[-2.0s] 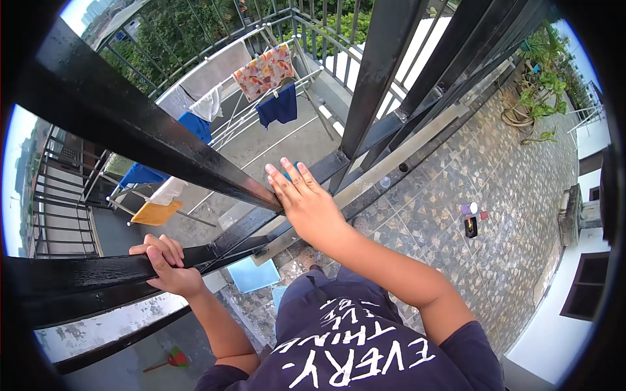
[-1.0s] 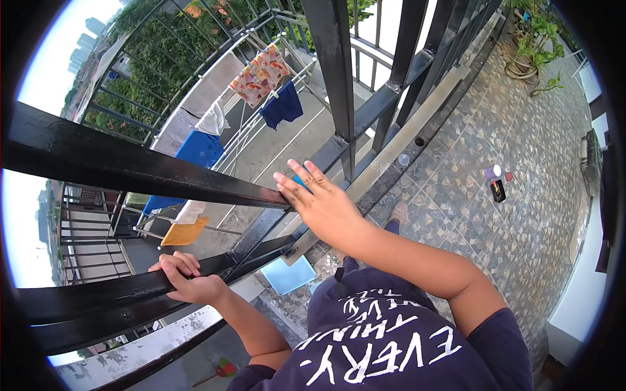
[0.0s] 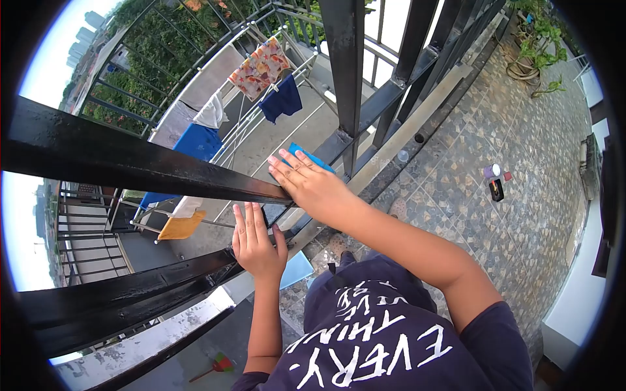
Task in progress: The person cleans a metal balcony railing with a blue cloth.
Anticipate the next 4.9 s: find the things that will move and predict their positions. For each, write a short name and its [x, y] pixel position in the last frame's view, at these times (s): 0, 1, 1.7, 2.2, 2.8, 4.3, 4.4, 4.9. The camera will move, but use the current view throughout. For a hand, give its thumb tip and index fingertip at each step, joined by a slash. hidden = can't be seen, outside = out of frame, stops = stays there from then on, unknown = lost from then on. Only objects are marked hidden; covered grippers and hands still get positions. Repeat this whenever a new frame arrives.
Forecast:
blue cleaning cloth with brown backing: [307, 160] [323, 174] [318, 170] [320, 171] [308, 158] [317, 148] [314, 145] [310, 150]
right hand: [296, 194]/[277, 169] [303, 204]/[286, 176] [302, 200]/[283, 174] [304, 202]/[284, 177] [294, 189]/[274, 169] [342, 161]/[305, 143] [339, 155]/[302, 137] [315, 187]/[299, 141]

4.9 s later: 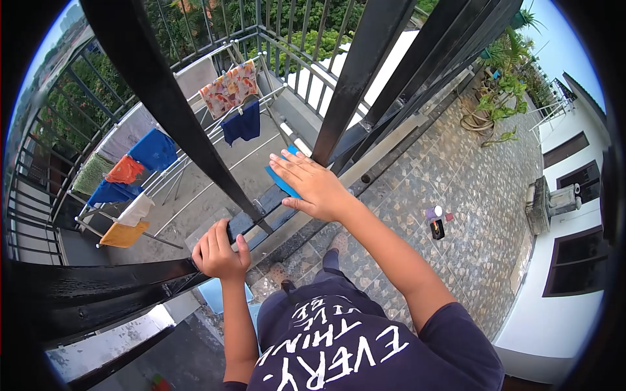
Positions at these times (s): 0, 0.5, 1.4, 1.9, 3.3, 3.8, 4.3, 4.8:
blue cleaning cloth with brown backing: [285, 173] [286, 177] [295, 176] [272, 198] [267, 202] [265, 202] stops
left hand: [238, 233]/[225, 221] [236, 235]/[224, 220] [233, 232]/[225, 220] [230, 231]/[225, 221] [228, 230]/[225, 220] [229, 230]/[225, 219] [227, 229]/[224, 219] [224, 227]/[225, 220]
right hand: [284, 208]/[276, 163] [277, 208]/[281, 162] [311, 191]/[284, 171] [279, 211]/[262, 193] [270, 199]/[274, 203] [260, 189]/[259, 185] [263, 181]/[263, 180] [263, 183]/[264, 182]

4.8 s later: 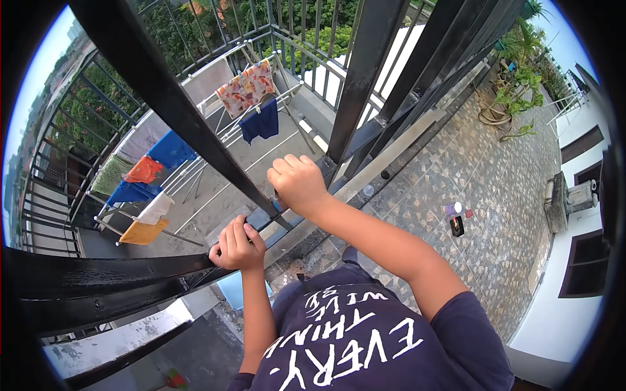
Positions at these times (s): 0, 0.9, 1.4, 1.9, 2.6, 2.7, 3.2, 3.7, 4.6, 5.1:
blue cleaning cloth with brown backing: [278, 199] [292, 224] [300, 238] [347, 219] [394, 175] [405, 164] [342, 141] [344, 124] [380, 47] [353, 110]
left hand: [241, 223]/[242, 216] [248, 228]/[241, 218] [276, 254]/[258, 230] [354, 236]/[341, 207] [374, 180]/[341, 159] [369, 174]/[334, 158] [357, 189]/[330, 174] [319, 229]/[311, 214] [254, 245]/[256, 239] [257, 246]/[255, 238]
right hand: [279, 180]/[280, 178] [292, 160]/[293, 160] [310, 223]/[313, 226] [350, 220]/[351, 219] [396, 182]/[371, 157] [399, 168]/[382, 140] [331, 165]/[324, 128] [317, 120]/[324, 123] [327, 39]/[341, 42] [344, 86]/[365, 87]

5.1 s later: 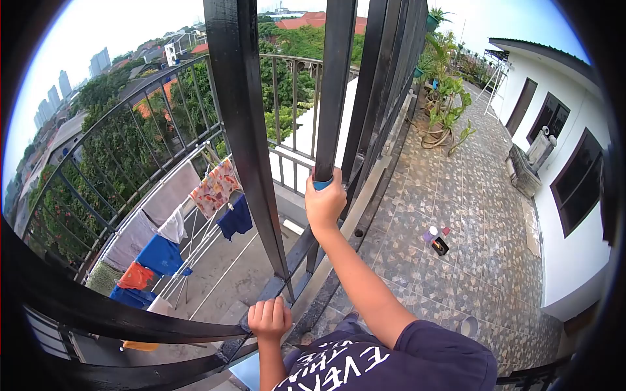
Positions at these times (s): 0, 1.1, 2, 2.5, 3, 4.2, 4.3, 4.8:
blue cleaning cloth with brown backing: [322, 183] [327, 105] hidden hidden hidden hidden [341, 46] [352, 182]
left hand: [280, 304]/[278, 297] [277, 300]/[275, 294] [275, 290]/[268, 293] [267, 291]/[262, 296] [268, 295]/[265, 298] unknown
right hand: [312, 169]/[325, 165] [307, 123]/[324, 125] [309, 226]/[307, 218] [309, 227]/[311, 220] [303, 220]/[308, 214] unknown

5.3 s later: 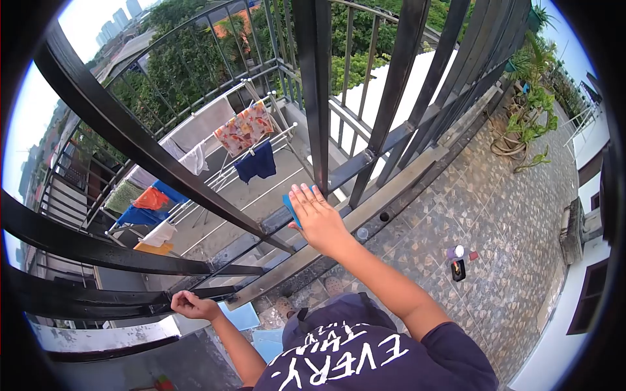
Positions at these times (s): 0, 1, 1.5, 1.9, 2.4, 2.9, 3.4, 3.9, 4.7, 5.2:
blue cleaning cloth with brown backing: [295, 206] [278, 222] [281, 210] [279, 209] [287, 215] [279, 209] [282, 214] [276, 208] [279, 209] [288, 220]
left hand: [185, 292]/[179, 292] [266, 269]/[250, 235] [264, 272]/[251, 234] [265, 272]/[251, 233] [267, 273]/[252, 234] [265, 274]/[253, 236] [263, 269]/[253, 237] [260, 265]/[253, 237] [264, 262]/[253, 237] [266, 261]/[252, 237]
right hand: [286, 229]/[287, 198] [282, 239]/[261, 218] [276, 233]/[257, 213] [275, 234]/[257, 213] [276, 239]/[261, 217] [272, 235]/[257, 209] [278, 239]/[261, 216] [273, 234]/[256, 210] [276, 236]/[257, 212] [277, 243]/[262, 219]

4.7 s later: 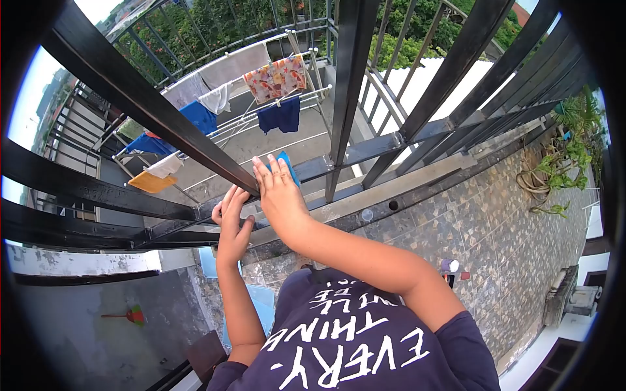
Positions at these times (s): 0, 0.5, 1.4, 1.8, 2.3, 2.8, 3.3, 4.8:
blue cleaning cloth with brown backing: [284, 170] [291, 185] [275, 192] [273, 175] [287, 173] [294, 179] [339, 236] [307, 165]
left hand: [253, 223]/[248, 194] [255, 223]/[247, 193] [254, 227]/[247, 192] [256, 227]/[247, 195] [254, 229]/[245, 195] [254, 228]/[245, 196] [344, 258]/[346, 214] [327, 181]/[326, 159]
right hand: [273, 199]/[260, 167] [272, 207]/[263, 176] [276, 212]/[259, 176] [271, 199]/[259, 169] [269, 197]/[262, 169] [283, 208]/[271, 187] [350, 240]/[342, 220] [359, 112]/[354, 124]

